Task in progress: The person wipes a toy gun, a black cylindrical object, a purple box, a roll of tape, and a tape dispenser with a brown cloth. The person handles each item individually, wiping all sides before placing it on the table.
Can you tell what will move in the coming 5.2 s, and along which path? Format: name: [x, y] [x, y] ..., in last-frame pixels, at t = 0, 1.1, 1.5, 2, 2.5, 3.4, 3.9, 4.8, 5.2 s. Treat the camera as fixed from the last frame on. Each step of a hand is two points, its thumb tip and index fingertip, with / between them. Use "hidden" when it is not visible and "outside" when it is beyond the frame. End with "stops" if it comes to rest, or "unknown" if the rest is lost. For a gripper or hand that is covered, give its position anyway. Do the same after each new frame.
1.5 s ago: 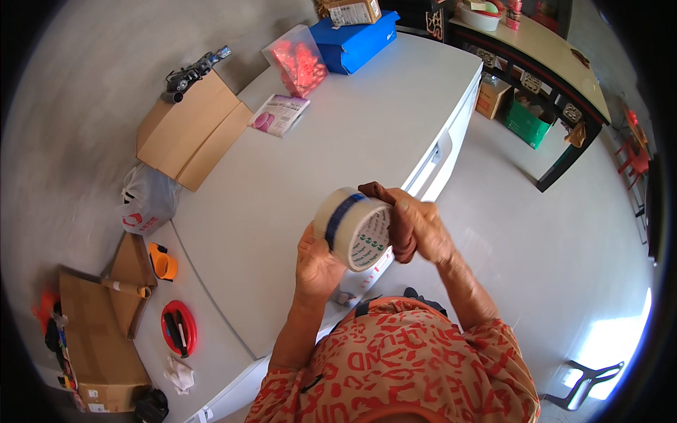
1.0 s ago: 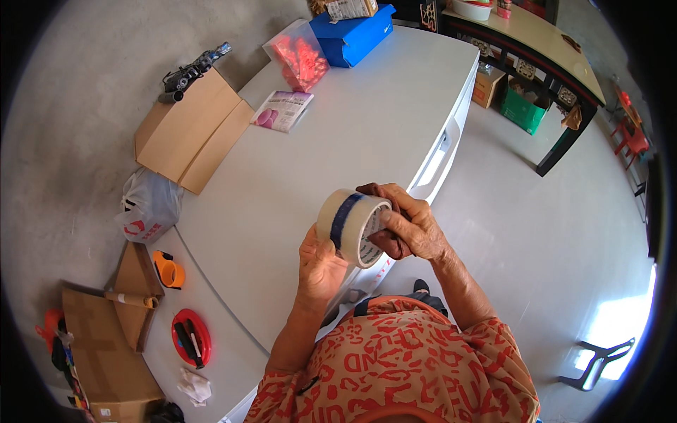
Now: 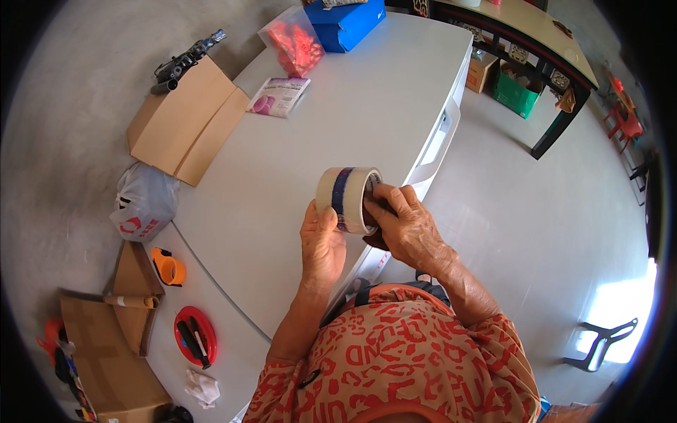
tape roll with blue stripe: [348, 199] [366, 208] [383, 225] [355, 202] [362, 200] [355, 189] [353, 194] [333, 190] [345, 185]
brown cloth: [376, 220] [383, 206] [416, 252] [363, 208] [405, 213] [368, 217] [397, 217] [385, 207] [356, 211]
left hand: [325, 209]/[334, 192] [366, 231]/[368, 218] [383, 246]/[380, 228] [363, 220]/[368, 213] [348, 200]/[362, 190] [330, 195]/[361, 176] [355, 203]/[356, 179] [335, 214]/[339, 171] [316, 191]/[342, 169]
right hand: [376, 231]/[368, 204] [387, 227]/[382, 194] [398, 213]/[379, 191] [377, 225]/[368, 189] [425, 186]/[416, 175] [382, 222]/[370, 213] [413, 203]/[402, 188] [397, 213]/[384, 195] [360, 226]/[351, 207]

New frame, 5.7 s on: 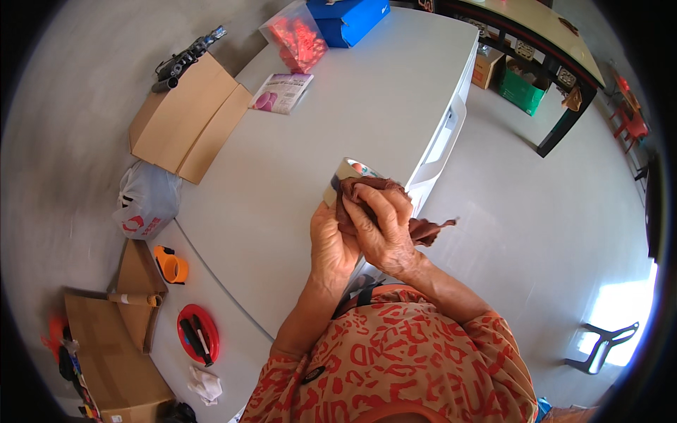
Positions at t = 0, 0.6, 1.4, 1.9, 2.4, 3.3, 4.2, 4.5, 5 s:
tape roll with blue stripe: [349, 180] [365, 199] [369, 210] [376, 242] [375, 227] [378, 230] [375, 241] [382, 247] [355, 208]
brown cloth: [365, 201] [391, 218] [396, 228] [390, 203] [414, 245] [407, 245] [410, 262] [425, 247] [354, 241]
left hand: [333, 192]/[350, 175] [322, 201]/[335, 175] [324, 218]/[345, 200] [320, 228]/[356, 225] [375, 253]/[362, 232] [399, 270]/[386, 247] [389, 272]/[371, 248] [388, 286]/[368, 263] [374, 255]/[362, 238]
right hand: [360, 223]/[349, 201] [410, 177]/[385, 174] [412, 191]/[384, 192] [400, 199]/[388, 191] [415, 225]/[417, 213] [390, 242]/[394, 230] [380, 214]/[386, 209] [376, 189]/[374, 195] [356, 248]/[345, 219]

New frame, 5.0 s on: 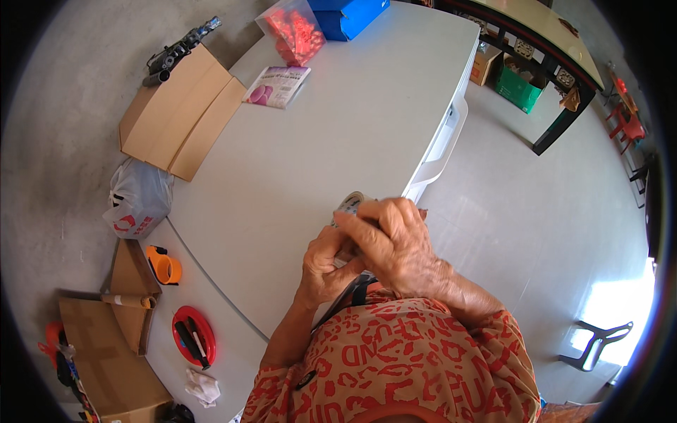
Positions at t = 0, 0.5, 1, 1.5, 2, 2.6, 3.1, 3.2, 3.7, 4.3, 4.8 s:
tape roll with blue stripe: [354, 209] [381, 253] [363, 264] [362, 235] [344, 236] [349, 238] [330, 221] [333, 224] [348, 236] [360, 240] [354, 247]
brown cloth: [354, 245] [423, 245] [364, 250] [396, 237] [361, 212] [362, 203] [361, 230] [368, 223] [359, 208] [361, 197] [358, 215]
left hand: [374, 258]/[361, 240] [378, 287]/[365, 268] [392, 275]/[378, 238] [382, 272]/[368, 252] [362, 256]/[353, 232] [372, 267]/[361, 245] [362, 263]/[348, 247] [364, 262]/[349, 247] [370, 266]/[357, 247] [370, 276]/[368, 258] [376, 268]/[366, 226]
right hand: [356, 252]/[345, 223] [386, 205]/[366, 211] [353, 248]/[348, 234] [368, 189]/[367, 184] [387, 245]/[367, 216] [363, 220]/[372, 201] [351, 260]/[351, 228] [354, 235]/[356, 201] [357, 226]/[348, 203] [361, 198]/[346, 181] [351, 231]/[350, 198]

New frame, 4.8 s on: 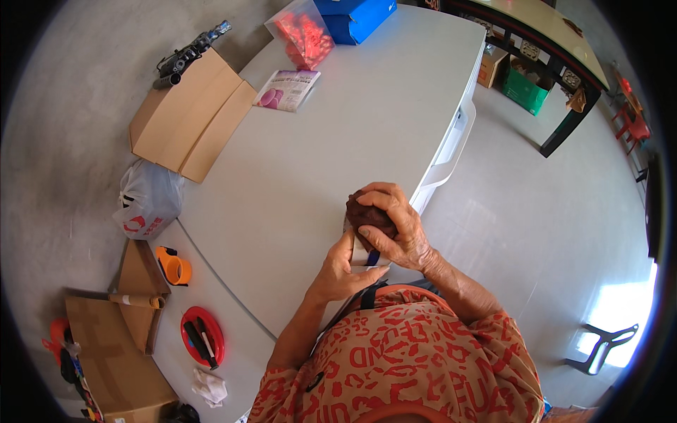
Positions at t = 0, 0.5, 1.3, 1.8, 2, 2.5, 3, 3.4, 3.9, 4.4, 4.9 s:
tape roll with blue stripe: [365, 247] [373, 248] [365, 259] [366, 281] [372, 277] [355, 251] [335, 242] [342, 241] [337, 240] [339, 244] [333, 232]
brown cloth: [369, 216] [369, 210] [361, 226] [361, 255] [369, 239] [372, 215] [373, 237] [370, 233] [377, 250] [378, 255] [344, 238]
left hand: [387, 269]/[378, 227] [387, 278]/[379, 245] [377, 282]/[372, 256] [382, 299]/[380, 267] [385, 301]/[382, 270] [371, 274]/[360, 230] [346, 261]/[337, 226] [349, 260]/[339, 224] [346, 258]/[337, 221] [343, 262]/[331, 219] [367, 266]/[352, 238]
right hand: [362, 232]/[362, 199] [363, 210]/[355, 209] [355, 227]/[347, 218] [360, 260]/[350, 247] [361, 242]/[352, 236] [383, 215]/[378, 192] [380, 246]/[380, 230] [374, 242]/[358, 227] [382, 246]/[370, 233] [389, 271]/[372, 260] [352, 249]/[354, 222]

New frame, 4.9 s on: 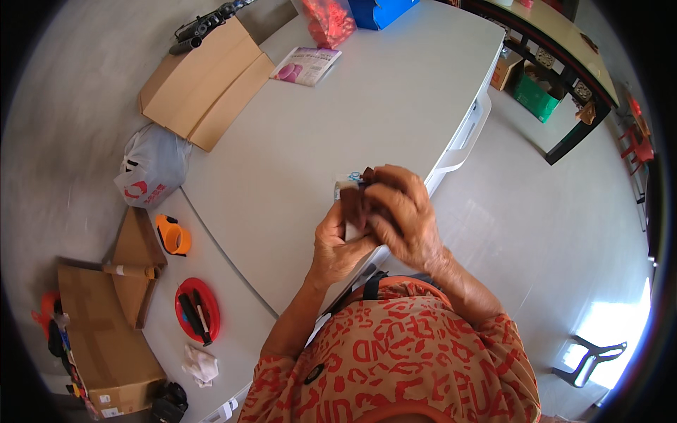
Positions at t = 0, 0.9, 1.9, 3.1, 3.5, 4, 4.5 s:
tape roll with blue stripe: [350, 201] [342, 175] [316, 189] [318, 122] [268, 96] [263, 85] [263, 85]
brown cloth: [362, 207] [369, 183] [362, 197] [391, 125] stops
left hand: [382, 239]/[368, 209] [322, 185]/[346, 160] [301, 185]/[318, 165] [335, 141]/[325, 137] [279, 106]/[272, 97] [281, 96]/[260, 79] [194, 213]/[159, 219]
right hand: [368, 220]/[373, 191] [372, 206]/[365, 189] [369, 210]/[366, 194] [395, 121]/[386, 111] [394, 134]/[385, 119] [400, 132]/[391, 119] [397, 122]/[390, 112]

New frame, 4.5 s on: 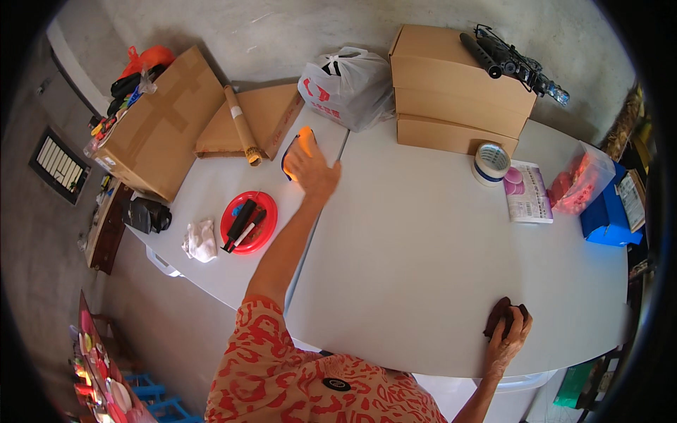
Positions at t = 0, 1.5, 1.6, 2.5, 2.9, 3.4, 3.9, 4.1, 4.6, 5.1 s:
brown cloth: [499, 317] [464, 303] [464, 302] [474, 313] [441, 298] [451, 320] [401, 332] [424, 330] [402, 341] [396, 337]
orange and blue tape dispenser: [299, 151] [423, 301] [422, 300] [422, 304] [418, 305] [421, 304] [426, 309] [428, 314] [429, 321] [427, 324]
left hand: [336, 162]/[309, 134] [406, 320]/[423, 274] [407, 320]/[420, 272] [410, 319]/[417, 284] [410, 321]/[418, 286] [412, 318]/[419, 285] [407, 318]/[416, 290] [408, 327]/[420, 299] [399, 327]/[422, 318] [408, 320]/[419, 307]
right hand: [506, 320]/[513, 309] [460, 306]/[471, 296] [461, 306]/[472, 296] [470, 316]/[479, 308] [427, 306]/[441, 296] [435, 323]/[448, 312] [390, 344]/[397, 329] [407, 339]/[417, 325] [396, 336]/[404, 328] [392, 334]/[398, 328]

